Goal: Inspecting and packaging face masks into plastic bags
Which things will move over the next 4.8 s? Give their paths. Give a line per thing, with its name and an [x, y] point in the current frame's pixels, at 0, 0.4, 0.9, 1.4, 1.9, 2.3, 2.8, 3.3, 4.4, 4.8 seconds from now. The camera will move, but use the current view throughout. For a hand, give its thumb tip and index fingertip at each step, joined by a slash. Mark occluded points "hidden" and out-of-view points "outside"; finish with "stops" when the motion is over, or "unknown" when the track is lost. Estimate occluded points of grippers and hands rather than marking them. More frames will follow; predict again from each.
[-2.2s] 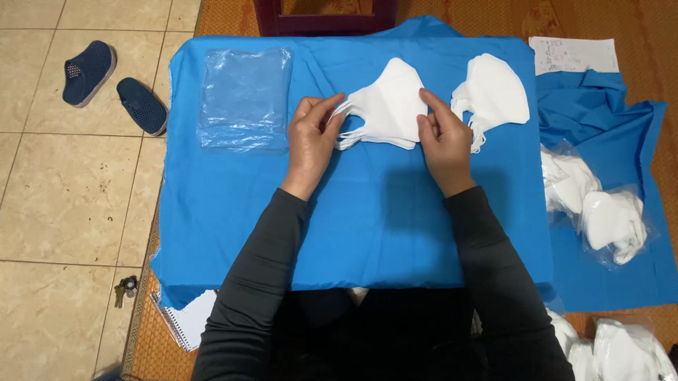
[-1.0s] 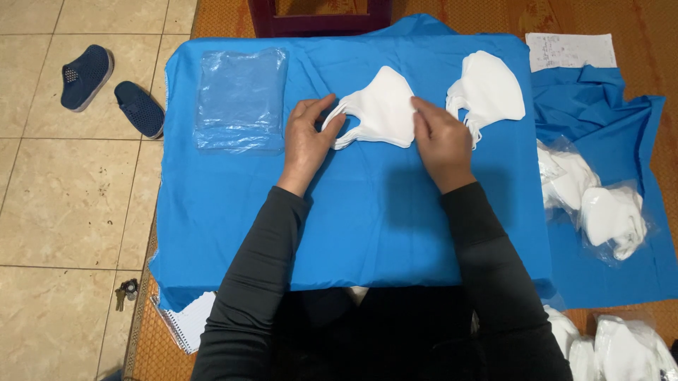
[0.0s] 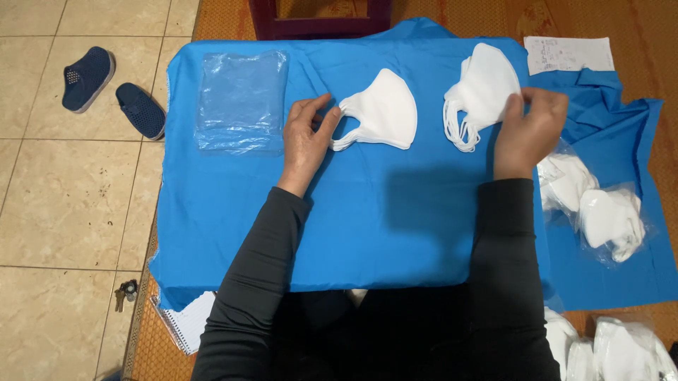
white face mask: [487, 84] [420, 82] [388, 95] [382, 106] [382, 106] [382, 106] [385, 107] [385, 107] [385, 107] hidden
white face mask: hidden [488, 89] [488, 89] [488, 89] [488, 89] [488, 89] [487, 91] [487, 87] [487, 78] [415, 88]
left hand: [336, 112]/[330, 95] [348, 119]/[333, 78] [330, 108]/[324, 83] [341, 121]/[336, 98] [332, 122]/[337, 102] [340, 122]/[335, 100] [338, 111]/[331, 95] [338, 112]/[331, 95] [339, 113]/[332, 93] [362, 125]/[350, 85]
right hand: [519, 96]/[523, 95] [456, 101]/[457, 94] [423, 110]/[430, 82] [414, 120]/[410, 100] [412, 121]/[404, 107] [412, 121]/[408, 107] [509, 107]/[533, 78] [498, 115]/[526, 82] [527, 88]/[525, 85] [450, 104]/[457, 82]

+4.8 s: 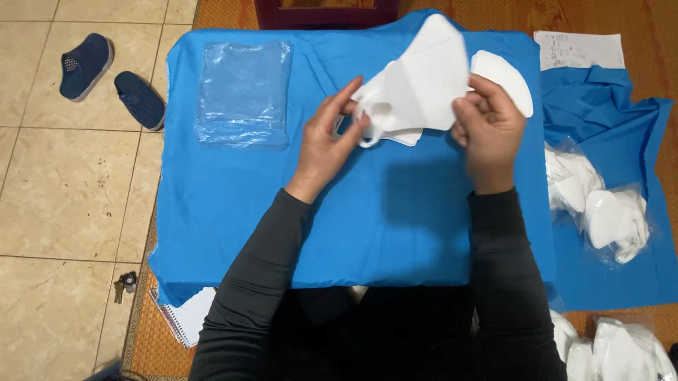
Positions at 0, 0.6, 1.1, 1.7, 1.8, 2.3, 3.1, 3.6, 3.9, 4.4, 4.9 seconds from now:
white face mask: [424, 83] [390, 99] [387, 101] [391, 102] [391, 102] [391, 102] [391, 102] hidden hidden hidden hidden
white face mask: [502, 80] [502, 80] [502, 80] [502, 80] [502, 80] [498, 83] [495, 82] [402, 86] [399, 88] [389, 100] [389, 100]
left hand: [367, 120]/[356, 79] [339, 109]/[341, 90] [340, 117]/[343, 95] [324, 92]/[331, 85] [320, 93]/[331, 89] [326, 96]/[334, 89] [333, 101]/[334, 86] [364, 118]/[348, 75] [335, 99]/[327, 72] [342, 116]/[341, 93] [339, 119]/[341, 96]
right hand: [459, 100]/[468, 78] [425, 112]/[421, 91] [417, 115]/[410, 104] [492, 92]/[496, 75] [514, 99]/[532, 70] [514, 108]/[546, 81] [526, 93]/[531, 88] [437, 106]/[447, 82] [435, 104]/[444, 77] [420, 116]/[417, 95] [420, 116]/[413, 102]

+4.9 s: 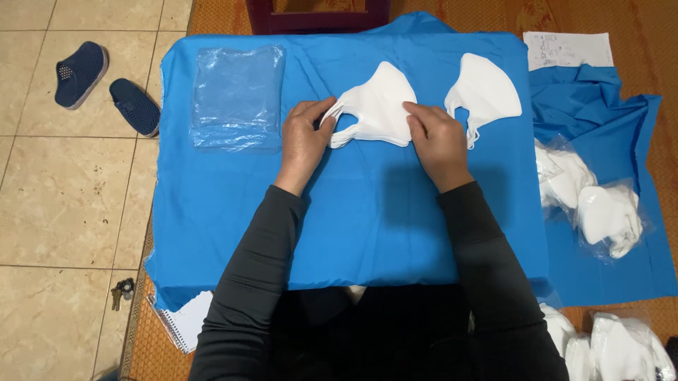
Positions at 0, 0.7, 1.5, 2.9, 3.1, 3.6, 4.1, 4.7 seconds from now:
white face mask: [485, 89] [483, 86] [444, 84] [380, 102] stops
left hand: [332, 121]/[333, 98] [334, 106]/[328, 89] [347, 115]/[340, 81] [338, 122]/[337, 97] [333, 120]/[336, 98] [339, 106]/[326, 89] [331, 100]/[324, 89] [334, 103]/[324, 89]
right hand: [410, 116]/[403, 103] [492, 107]/[521, 88] [481, 89]/[490, 86] [408, 117]/[403, 99] [408, 116]/[403, 100] [489, 96]/[494, 78] [495, 111]/[529, 79] [515, 98]/[521, 81]

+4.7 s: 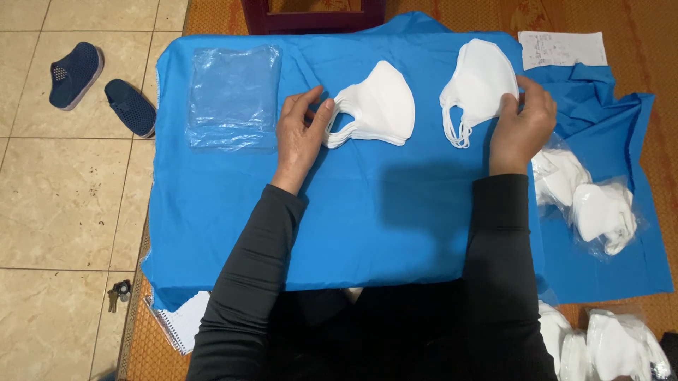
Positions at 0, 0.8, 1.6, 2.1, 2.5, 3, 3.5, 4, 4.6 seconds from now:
white face mask: [482, 79] [393, 81] [378, 100] [377, 100] [381, 101] [381, 101] [381, 101] hidden hidden
white face mask: hidden [482, 86] [482, 86] [482, 86] [482, 86] [480, 81] [452, 81] [391, 88] [381, 99]
left hand: [331, 101]/[320, 88] [343, 112]/[333, 78] [334, 117]/[332, 95] [329, 118]/[330, 96] [332, 106]/[326, 89] [333, 107]/[326, 89] [344, 117]/[332, 82] [325, 104]/[311, 73] [330, 112]/[330, 90]
right hand: [511, 97]/[517, 80] [423, 105]/[436, 71] [406, 116]/[402, 96] [410, 114]/[403, 103] [500, 103]/[529, 75] [497, 110]/[522, 72] [478, 96]/[482, 88] [423, 109]/[438, 73] [409, 118]/[409, 91]

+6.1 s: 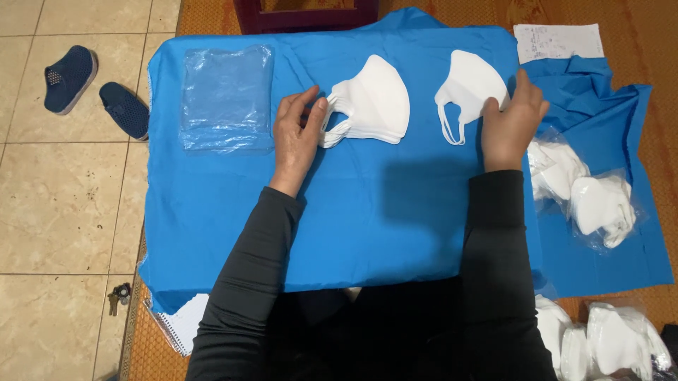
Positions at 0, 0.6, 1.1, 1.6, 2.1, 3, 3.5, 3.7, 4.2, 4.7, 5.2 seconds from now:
white face mask: [472, 85] [471, 79] [469, 80] [404, 88] [378, 89] [371, 98] [373, 98] [373, 98] [373, 98] [373, 98] hidden
white face mask: hidden hidden hidden [471, 80] [471, 80] [471, 80] [471, 80] [469, 82] [468, 80] [431, 92] [381, 90]
left hand: [321, 104]/[318, 89] [321, 105]/[317, 89] [325, 105]/[317, 89] [373, 163]/[353, 89] [320, 107]/[314, 83] [323, 117]/[327, 97] [331, 109]/[321, 91] [326, 106]/[319, 90] [330, 109]/[321, 91] [356, 141]/[337, 82] [317, 107]/[303, 79]
right hand: [497, 100]/[523, 69] [502, 98]/[505, 80] [499, 90]/[505, 87] [443, 97]/[446, 89] [414, 106]/[421, 77] [403, 113]/[395, 97] [494, 99]/[516, 73] [488, 105]/[517, 74] [491, 105]/[495, 95] [462, 101]/[466, 89] [412, 110]/[425, 75]

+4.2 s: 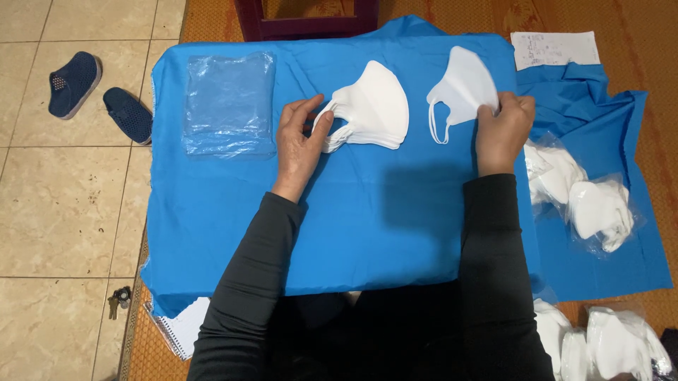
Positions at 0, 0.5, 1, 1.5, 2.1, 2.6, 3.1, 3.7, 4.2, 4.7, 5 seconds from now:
white face mask: [465, 85] [428, 96] [380, 94] [373, 105] [372, 105] hidden hidden hidden hidden hidden hidden
stack of white face masks: [373, 106] [373, 106] [373, 106] [373, 106] [373, 106] [375, 105] [384, 107] [386, 108] [393, 101] [392, 104] [387, 104]
left hand: [330, 113]/[321, 95] [355, 144]/[337, 86] [317, 111]/[303, 84] [337, 120]/[321, 90] [329, 117]/[327, 94] [377, 104]/[350, 92] [377, 122]/[365, 90] [376, 138]/[366, 85] [368, 134]/[365, 79] [366, 133]/[371, 83] [365, 133]/[368, 86]
right hand: [488, 110]/[493, 99] [459, 105]/[463, 94] [411, 114]/[423, 80] [399, 125]/[399, 106] [403, 116]/[413, 98] [392, 117]/[406, 101] [392, 128]/[415, 73] [384, 140]/[402, 78] [385, 139]/[406, 76] [382, 144]/[403, 84] [379, 134]/[388, 91]

